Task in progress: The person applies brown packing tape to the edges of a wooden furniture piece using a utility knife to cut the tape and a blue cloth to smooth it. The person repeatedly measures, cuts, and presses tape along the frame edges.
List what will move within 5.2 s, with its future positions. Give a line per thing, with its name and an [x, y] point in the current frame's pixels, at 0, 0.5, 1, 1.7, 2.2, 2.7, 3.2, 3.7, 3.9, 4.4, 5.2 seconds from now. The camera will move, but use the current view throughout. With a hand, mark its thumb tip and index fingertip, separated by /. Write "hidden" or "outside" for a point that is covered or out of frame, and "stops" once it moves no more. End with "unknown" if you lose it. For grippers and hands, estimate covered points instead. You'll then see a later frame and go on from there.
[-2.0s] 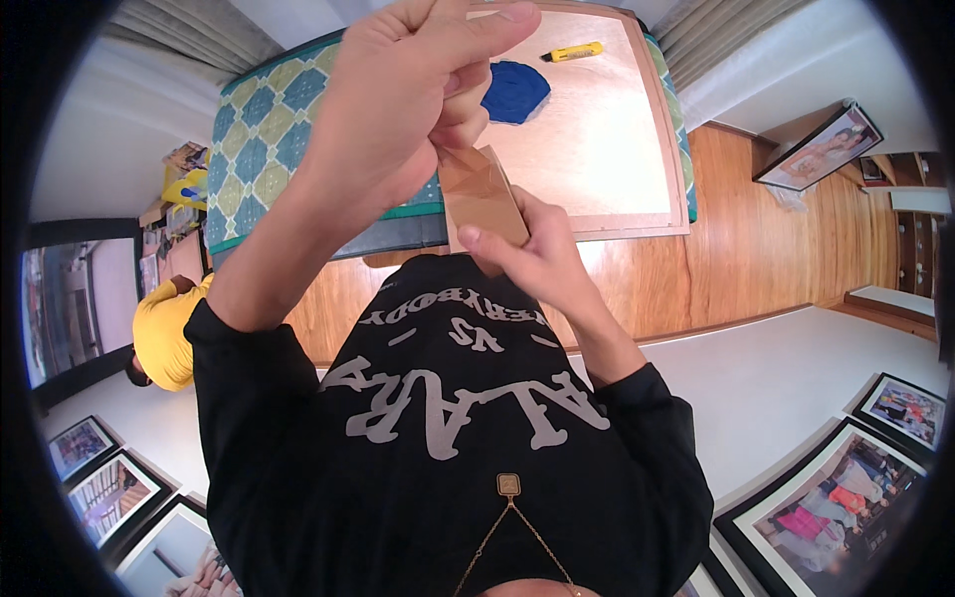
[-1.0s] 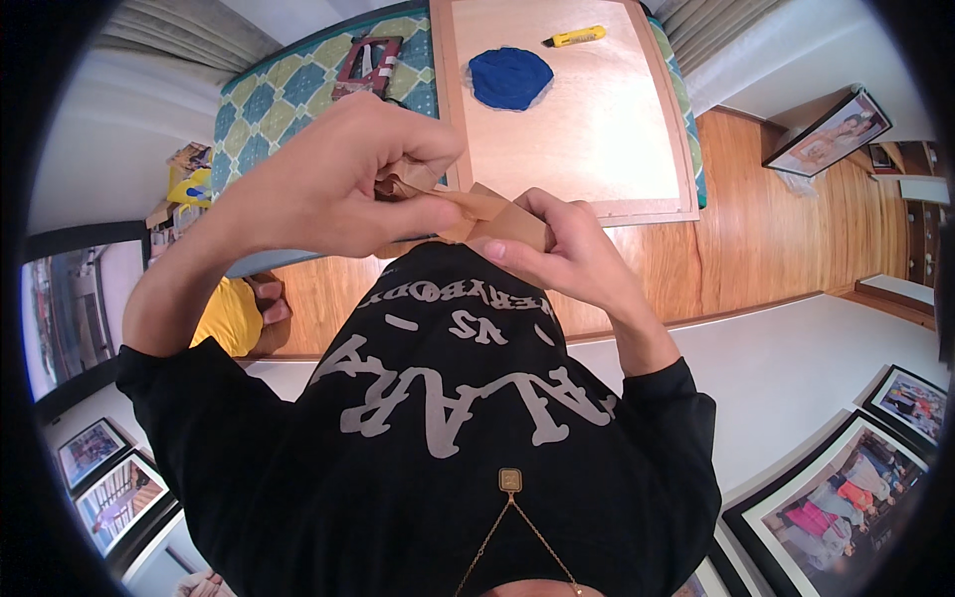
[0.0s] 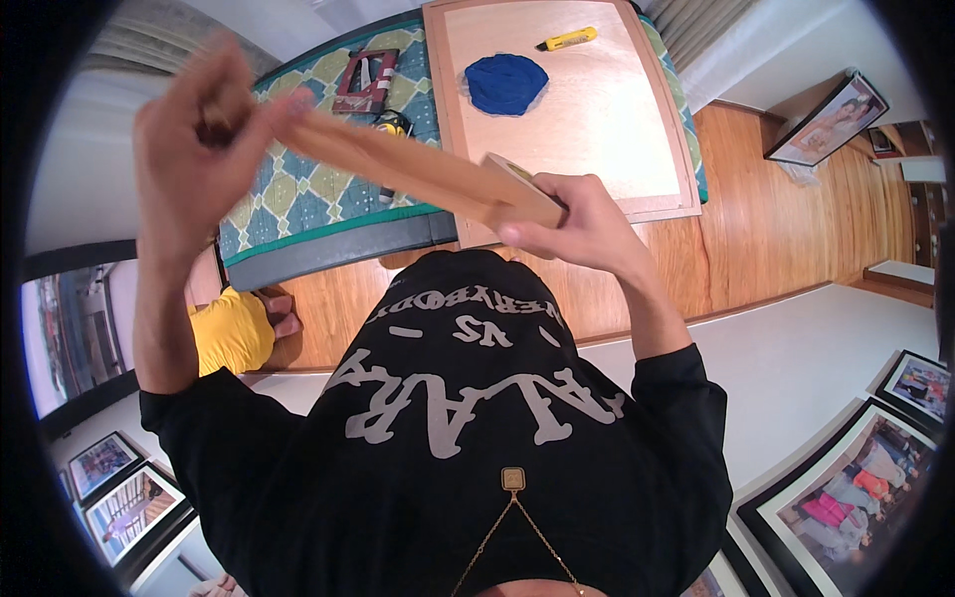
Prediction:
brown packing tape roll: [522, 197] [536, 203] [549, 198] [523, 166] [511, 149] [540, 160] [544, 159] [558, 163] [570, 159] [569, 175] [487, 220]
crumpled length of brown tape: [366, 154] [350, 154] [348, 175] [352, 200] [442, 140] [442, 148] [455, 132] [477, 139] [475, 123] [488, 104] [386, 66]
left hand: [285, 105]/[218, 122] [234, 108]/[180, 122] [230, 138]/[193, 154] [212, 153]/[203, 138] [470, 189]/[463, 117] [463, 153]/[439, 140] [464, 141]/[454, 116] [510, 147]/[484, 129] [508, 138]/[481, 121] [525, 134]/[491, 108] [408, 90]/[394, 66]
right hand: [496, 239]/[518, 216] [515, 231]/[551, 227] [533, 215]/[562, 211] [511, 220]/[538, 188] [497, 200]/[528, 163] [521, 180]/[554, 163] [526, 178]/[556, 157] [542, 178]/[572, 161] [547, 176]/[579, 162] [545, 165]/[578, 172] [473, 229]/[480, 222]

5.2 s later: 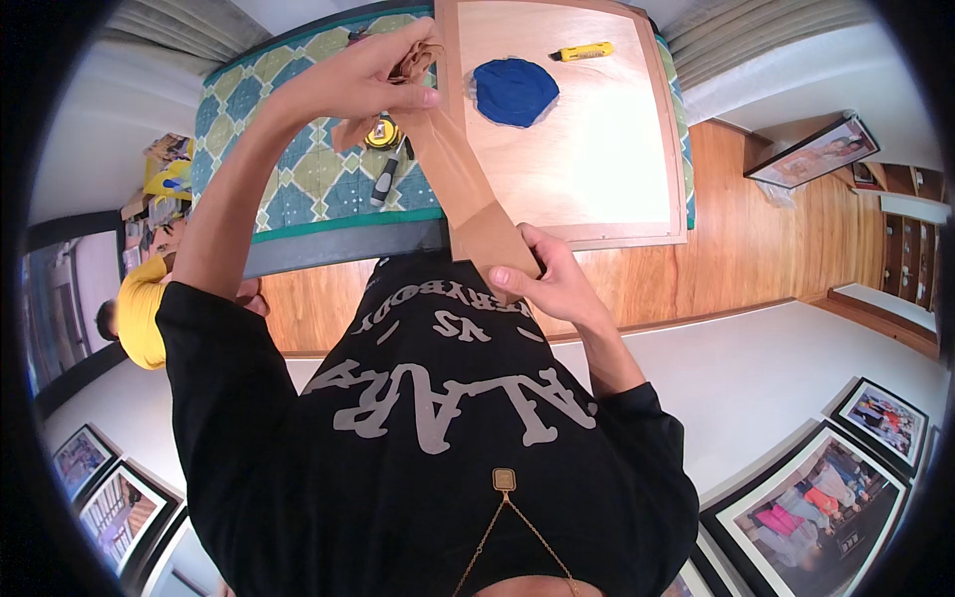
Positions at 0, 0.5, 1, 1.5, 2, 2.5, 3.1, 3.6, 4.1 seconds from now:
brown packing tape roll: [503, 254] [475, 235] [474, 228] [473, 218] [476, 218] [475, 200] [507, 200] [527, 197] [532, 197]
yellow utility knife: [582, 52] [582, 52] [582, 52] [574, 64] [561, 168] [579, 171] [541, 169] [565, 176] [572, 178]
crumpled length of brown tape: [415, 72] [419, 103] [480, 122] [478, 119] [478, 110] [486, 118] [408, 54] [327, 162] [322, 140]
left hand: [437, 104]/[423, 73] [423, 129]/[422, 95] [478, 151]/[486, 117] [480, 145]/[487, 115] [473, 135]/[483, 107] [482, 137]/[489, 115] [413, 41]/[408, 25] [321, 142]/[300, 132] [339, 129]/[328, 126]
right hand: [491, 266]/[492, 251] [467, 244]/[473, 236] [532, 198]/[535, 191] [586, 77]/[585, 58] [560, 190]/[564, 171] [590, 185]/[592, 168] [496, 209]/[522, 208] [527, 192]/[551, 194] [537, 191]/[559, 196]

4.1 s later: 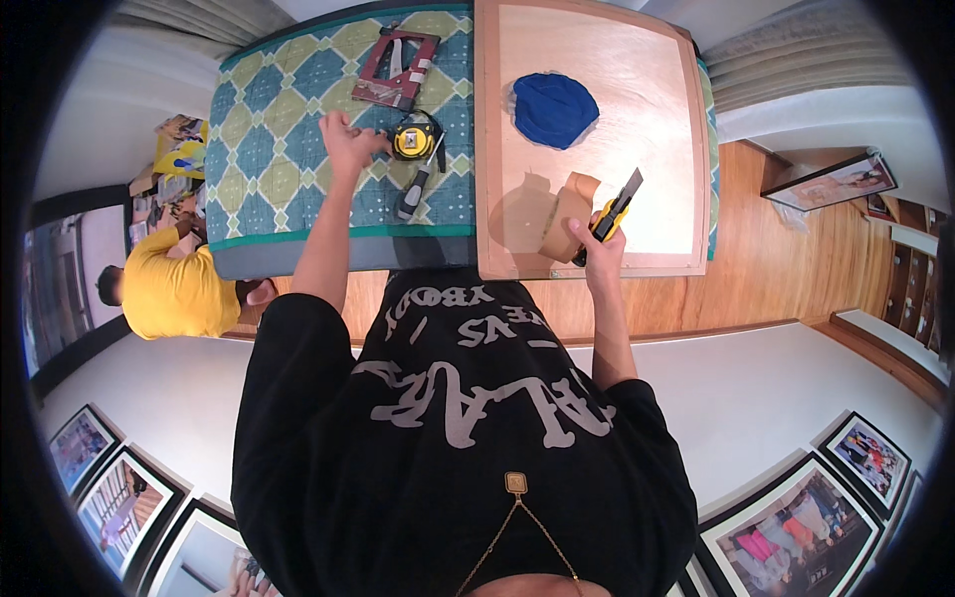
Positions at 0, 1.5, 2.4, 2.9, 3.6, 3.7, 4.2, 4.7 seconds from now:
brown packing tape roll: [566, 225] [569, 220] [570, 216] [410, 171] [294, 185] [291, 186] [288, 184] [290, 209]
yellow utility knife: [610, 218] [614, 210] [611, 208] [412, 148] [267, 144] [263, 146] [269, 144] [296, 184]
crumpled length of brown tape: [349, 137] [354, 168] [322, 257] [274, 256] [257, 214] [257, 213] [267, 229] [267, 229]
left hand: [368, 128]/[356, 123] [345, 157]/[346, 151] [266, 255]/[285, 266] [201, 261]/[206, 267] [215, 209]/[219, 218] [214, 207]/[217, 218] [263, 279]/[277, 283] [263, 251]/[271, 166]
right hand: [571, 220]/[591, 226] [580, 212]/[598, 213] [583, 205]/[601, 202] [407, 149]/[435, 136] [270, 176]/[300, 151] [266, 178]/[295, 153] [257, 181]/[304, 145] [283, 231]/[312, 204]

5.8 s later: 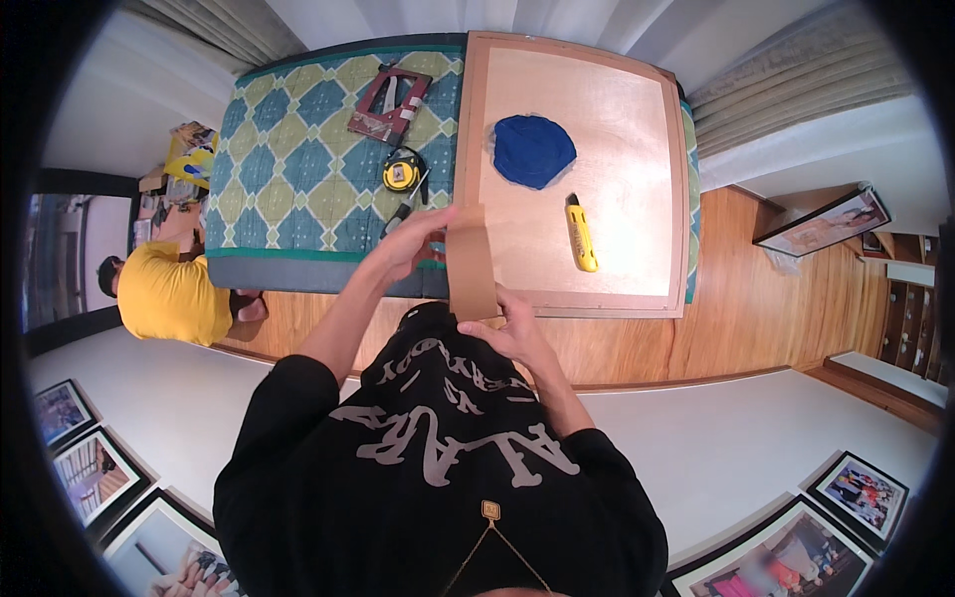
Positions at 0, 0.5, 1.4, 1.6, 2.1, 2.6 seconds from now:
brown packing tape roll: [470, 272] [471, 232] [480, 84] stops
long flat strip of brown tape: hidden [466, 169] [478, 55] [480, 57] [478, 58] [475, 42]
left hand: [460, 219]/[470, 220] [463, 121]/[454, 114] [488, 41]/[487, 38] [489, 45]/[488, 41] [488, 47]/[488, 43] [475, 29]/[476, 30]
right hand: [459, 327]/[466, 284] [452, 239]/[468, 236] [465, 83]/[476, 88] stops

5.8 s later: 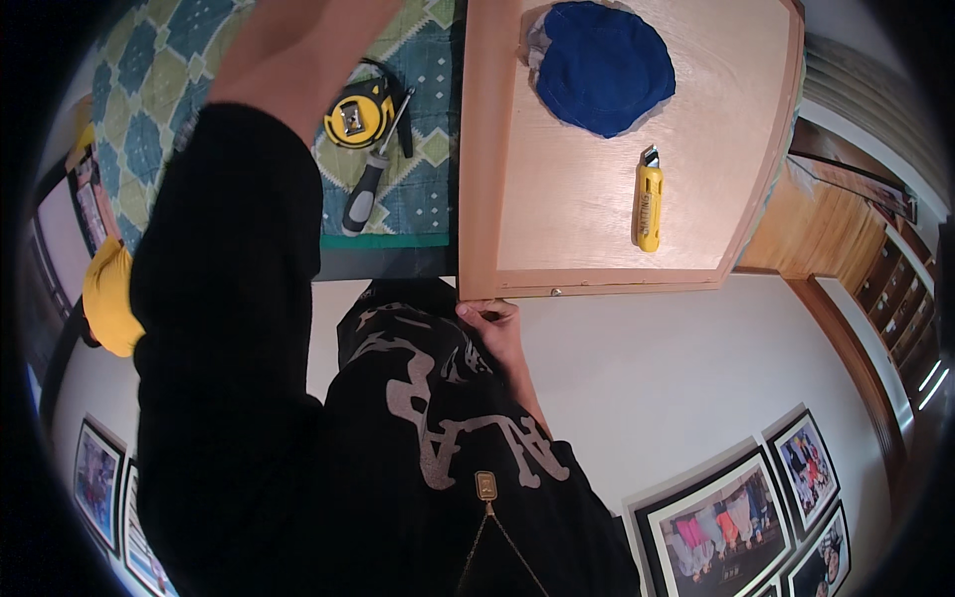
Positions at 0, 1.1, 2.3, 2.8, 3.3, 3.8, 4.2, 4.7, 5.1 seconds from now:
brown packing tape roll: [485, 310] [474, 282] [480, 270] [481, 288] [318, 330] [240, 233] stops
yellow utility knife: [648, 200] [648, 177] [528, 297] [576, 289] [627, 230] outside outside outside outside
long flat strip of brown tape: [483, 149] [492, 99] [500, 56] stops
right hand: [459, 309]/[458, 307] [647, 187]/[655, 148] [551, 282]/[535, 270] [585, 276]/[579, 258] [626, 211]/[618, 192] outside outside outside outside

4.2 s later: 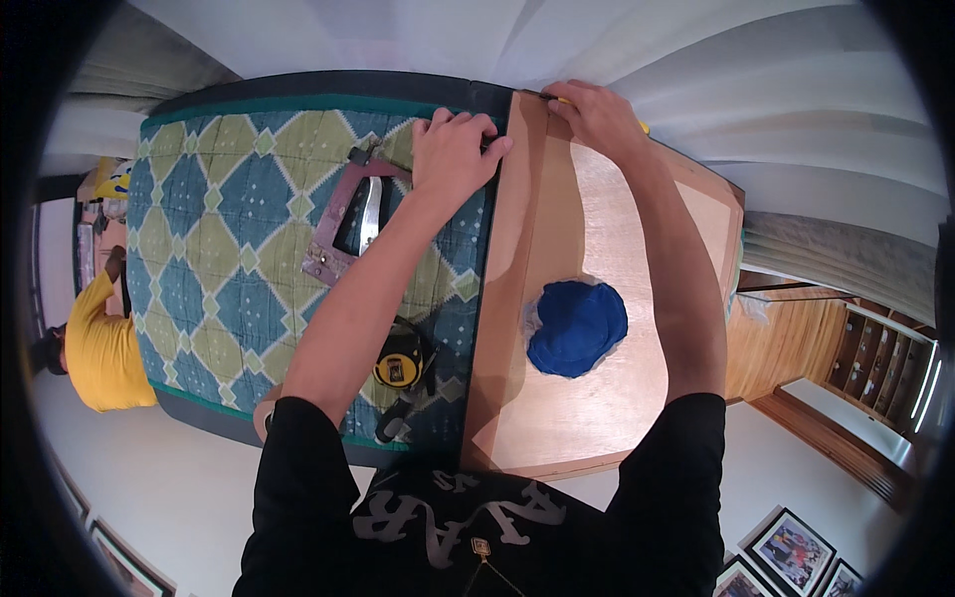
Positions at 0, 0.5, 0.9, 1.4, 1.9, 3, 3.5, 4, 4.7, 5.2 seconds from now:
yellow utility knife: [585, 106] [587, 106] [597, 112] [628, 134] [642, 242] [661, 261] [663, 271] [660, 270] [667, 290] [667, 290]
left hand: [506, 143]/[486, 137] [508, 146]/[488, 140] [508, 147]/[487, 141] [516, 114]/[506, 99] [530, 82]/[525, 76] [492, 101]/[476, 94] [505, 88]/[473, 90] [459, 289]/[445, 284] [469, 475]/[458, 469] [474, 469]/[457, 471]
right hand: [554, 102]/[551, 92] [553, 104]/[551, 94] [567, 108]/[564, 98] [631, 148]/[617, 110] [635, 261]/[647, 215] [655, 266]/[670, 228] [643, 269]/[660, 237] [639, 262]/[659, 233] [530, 88]/[524, 79] [552, 98]/[527, 74]

